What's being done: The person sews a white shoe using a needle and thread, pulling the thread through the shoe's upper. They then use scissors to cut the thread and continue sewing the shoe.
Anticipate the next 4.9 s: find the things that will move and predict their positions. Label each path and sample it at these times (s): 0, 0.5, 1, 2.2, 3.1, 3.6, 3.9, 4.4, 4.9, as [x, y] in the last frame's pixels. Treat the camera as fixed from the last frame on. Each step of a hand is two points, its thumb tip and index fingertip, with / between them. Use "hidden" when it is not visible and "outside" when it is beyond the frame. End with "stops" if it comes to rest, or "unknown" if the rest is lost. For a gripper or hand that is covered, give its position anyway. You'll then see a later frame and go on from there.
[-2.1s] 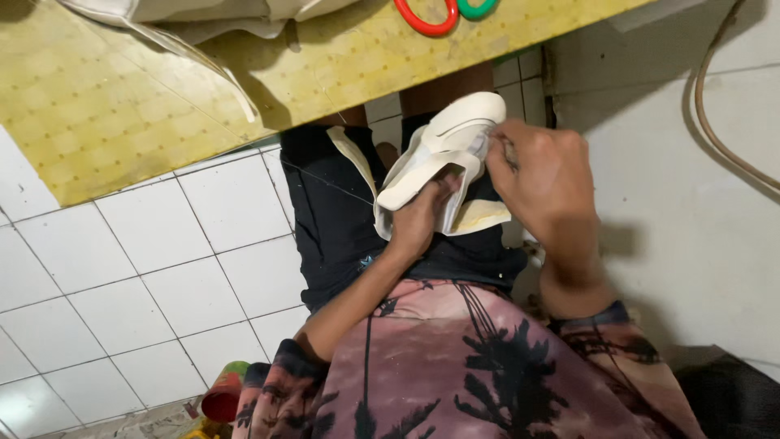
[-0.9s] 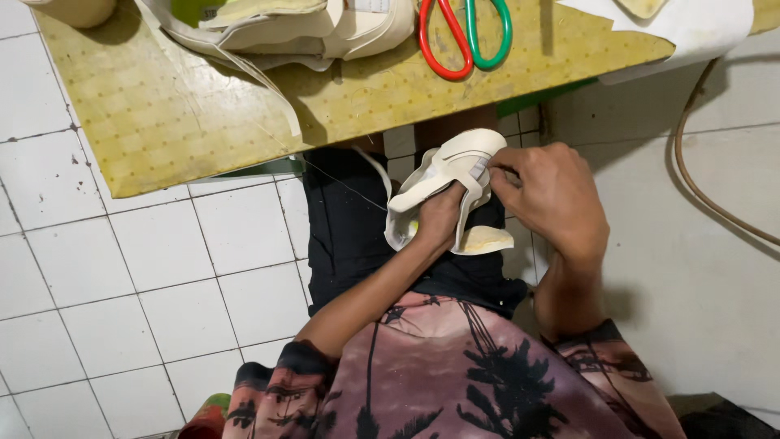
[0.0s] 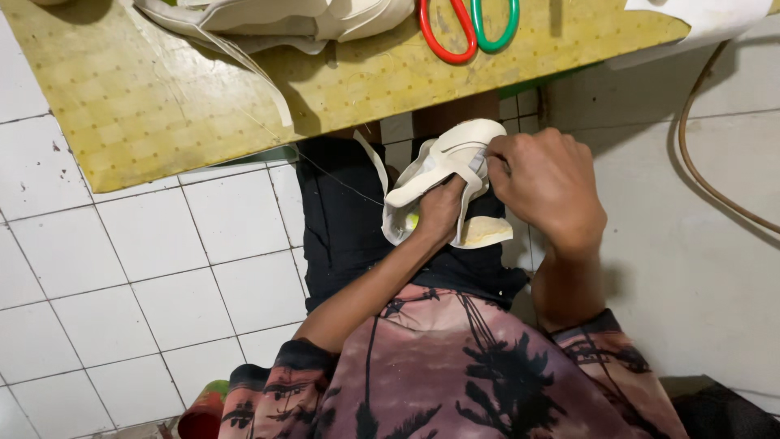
white shoe with loose straps: [444, 169] [443, 166] [442, 159] [461, 169] [465, 184] [473, 182] stops
red and green handled scissors: [466, 17] [466, 17] [466, 17] [466, 17] [496, 46] [532, 216] [523, 215] [515, 207] [522, 213]
thin white sewing thread: [349, 188] [350, 184] [350, 182] hidden [348, 187] [364, 183] stops
left hand: [461, 182]/[471, 182] [466, 174]/[470, 181] [441, 163]/[449, 157] [413, 194]/[424, 182] [456, 147]/[464, 136] [475, 154]/[474, 155] stops
right hand: [500, 164]/[507, 180] [501, 159]/[497, 166] [518, 155]/[506, 160] [506, 258]/[490, 243] [486, 85]/[519, 44] [566, 238]/[497, 230] [560, 235]/[484, 222] [562, 219]/[491, 210] [545, 229]/[488, 223]

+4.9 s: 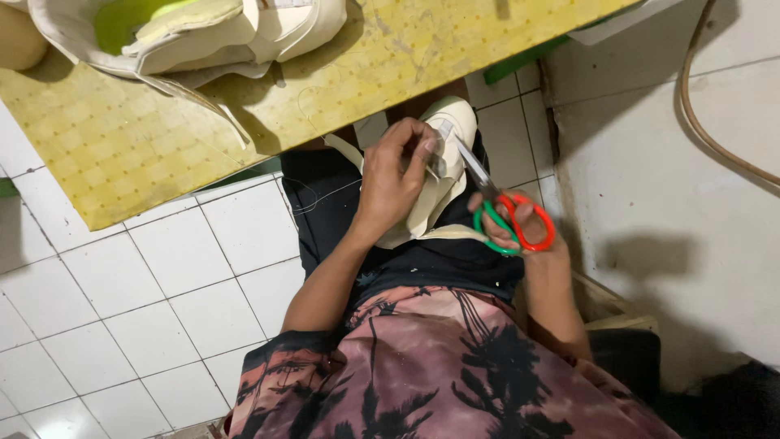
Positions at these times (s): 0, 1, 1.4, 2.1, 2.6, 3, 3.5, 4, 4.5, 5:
white shoe with loose straps: [434, 180] [438, 176] [437, 177] [435, 181] [434, 182] [432, 185] [414, 198] [357, 319] [287, 347] [244, 339]
red and green handled scissors: [497, 201] [521, 173] [491, 208] [486, 194] [482, 195] [481, 190] [539, 161] [442, 51] [404, 13] [412, 7]
thin white sewing thread: [330, 191] [327, 189] [325, 190] [326, 191] [325, 193] [322, 196] [301, 215] hidden hidden hidden
left hand: [434, 147]/[436, 147] [460, 140]/[463, 137] [445, 131]/[446, 128] [440, 134]/[439, 131] [441, 137]/[441, 135] [439, 140]/[440, 139] [431, 175]/[404, 135] [368, 326]/[332, 261] [275, 301]/[279, 213] [203, 299]/[190, 168]
right hand: [528, 213]/[473, 212] [485, 188]/[508, 166] [525, 221]/[460, 209] [526, 198]/[464, 198] [507, 196]/[457, 203] [506, 187]/[453, 197] [511, 195]/[515, 159] [443, 114]/[429, 67] [411, 91]/[390, 49] [277, 246]/[248, 191]

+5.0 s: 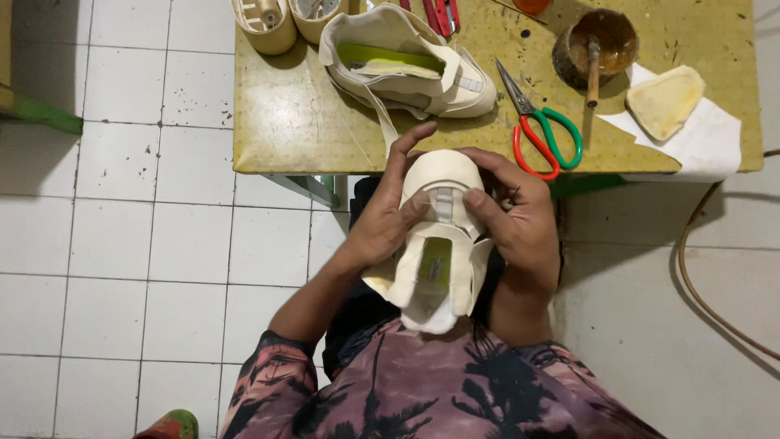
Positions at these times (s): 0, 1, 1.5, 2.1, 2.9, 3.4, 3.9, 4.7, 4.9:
white shoe with loose straps: [436, 238] [420, 157] [432, 155] [424, 157] [430, 156] [443, 152] [449, 147] [446, 153] [447, 154]
wooden-handled stitching awl: hidden hidden [516, 156] [503, 155] [501, 151] [518, 147] [523, 149] stops
left hand: [422, 202]/[427, 132] [461, 152]/[464, 156] [484, 149]/[477, 160] [429, 181]/[431, 189] [468, 150]/[463, 151] [474, 150]/[473, 145] [475, 147]/[479, 138] [470, 154]/[474, 144] [473, 155]/[471, 141]
right hand: [477, 190]/[462, 157] [466, 150]/[479, 119] [471, 150]/[489, 132] [477, 136]/[479, 127] [466, 141]/[479, 128] [485, 135]/[494, 119] [485, 141]/[493, 130] [499, 136]/[508, 130] [525, 145]/[513, 125]

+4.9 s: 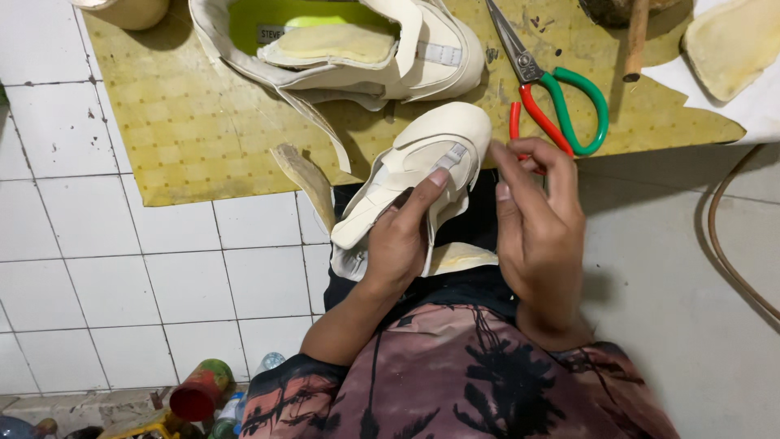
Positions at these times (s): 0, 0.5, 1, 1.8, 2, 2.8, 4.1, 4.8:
white shoe with loose straps: [408, 174] [409, 175] [402, 189] [406, 188] [406, 187] [411, 185] [425, 172] [424, 172]
wooden-handled stitching awl: [515, 191] [500, 187] [494, 180] [506, 175] [505, 174] hidden [504, 153] [505, 154]
left hand: [442, 180]/[442, 146] [443, 188]/[443, 155] [436, 188]/[444, 167] [444, 186]/[442, 158] [444, 186]/[445, 156] [441, 187]/[441, 161] [444, 168]/[455, 142] [444, 169]/[456, 141]
right hand: [514, 182]/[496, 147] [451, 158]/[459, 147] [447, 165]/[451, 160] [453, 162]/[458, 154] [452, 161]/[458, 153] [494, 190]/[483, 164] [456, 151]/[474, 147] [455, 151]/[475, 149]

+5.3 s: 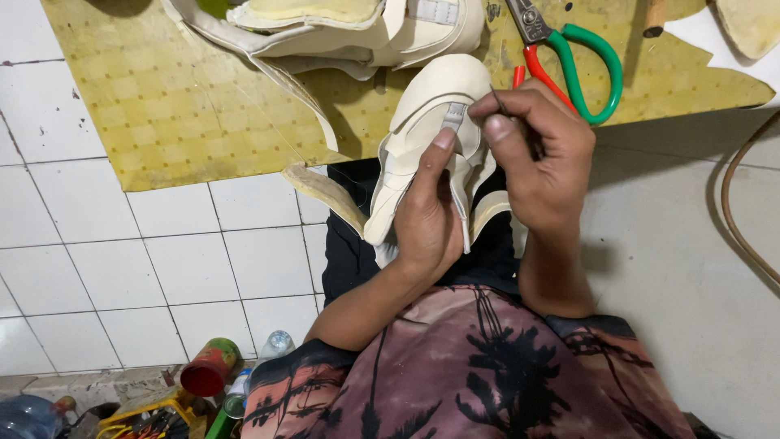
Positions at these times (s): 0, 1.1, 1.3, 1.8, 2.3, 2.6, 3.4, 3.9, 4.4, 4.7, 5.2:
wooden-handled stitching awl: [502, 107] [526, 144] [520, 144] [508, 149] [513, 152] [509, 162] [492, 191] [533, 166] [528, 174] hidden hidden
left hand: [448, 143]/[464, 125] [467, 152]/[470, 128] [454, 169]/[460, 153] [439, 173]/[443, 180] [445, 158]/[452, 140] [441, 160]/[447, 168] [439, 160]/[448, 163] [438, 162]/[444, 163] [451, 158]/[462, 152] [451, 153]/[458, 139] [457, 151]/[459, 128]
right hand: [493, 121]/[477, 117] [477, 126]/[497, 113] [476, 127]/[492, 117] [464, 132]/[481, 124] [470, 136]/[488, 126] [472, 147]/[487, 130] [457, 175]/[496, 154] [489, 150]/[506, 131] [508, 161]/[505, 134] [487, 170]/[480, 153] [494, 162]/[482, 148]

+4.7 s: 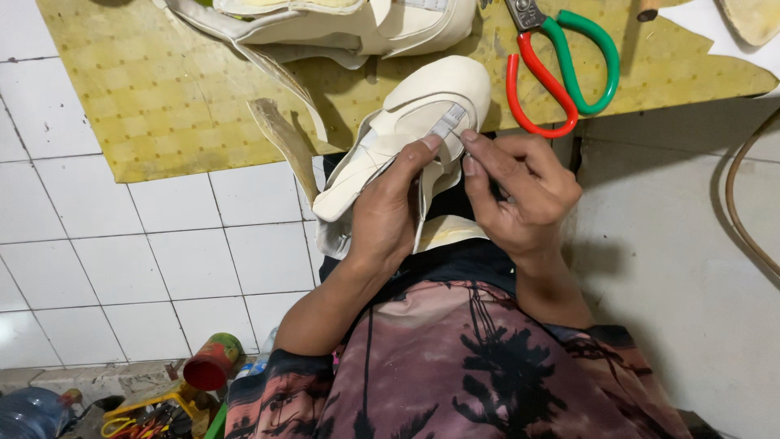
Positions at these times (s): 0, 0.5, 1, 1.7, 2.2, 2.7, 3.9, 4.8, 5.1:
white shoe with loose straps: [401, 138] [403, 137] [403, 137] [402, 139] [405, 143] [410, 149] [414, 198] [420, 177] [448, 125]
wooden-handled stitching awl: hidden hidden hidden hidden hidden hidden [550, 198] [563, 193] [560, 91]
left hand: [437, 141]/[445, 128] [442, 139]/[445, 116] [442, 140]/[444, 112] [451, 151]/[441, 113] [453, 150]/[443, 111] [461, 151]/[459, 112] [458, 172]/[450, 130] [504, 193]/[504, 157] [432, 296]/[434, 240]
right hand: [475, 159]/[467, 142] [481, 152]/[468, 136] [480, 153]/[468, 136] [478, 155]/[467, 137] [474, 156]/[461, 135] [485, 156]/[470, 138] [520, 181]/[509, 183] [525, 168]/[522, 159] [529, 68]/[523, 57]

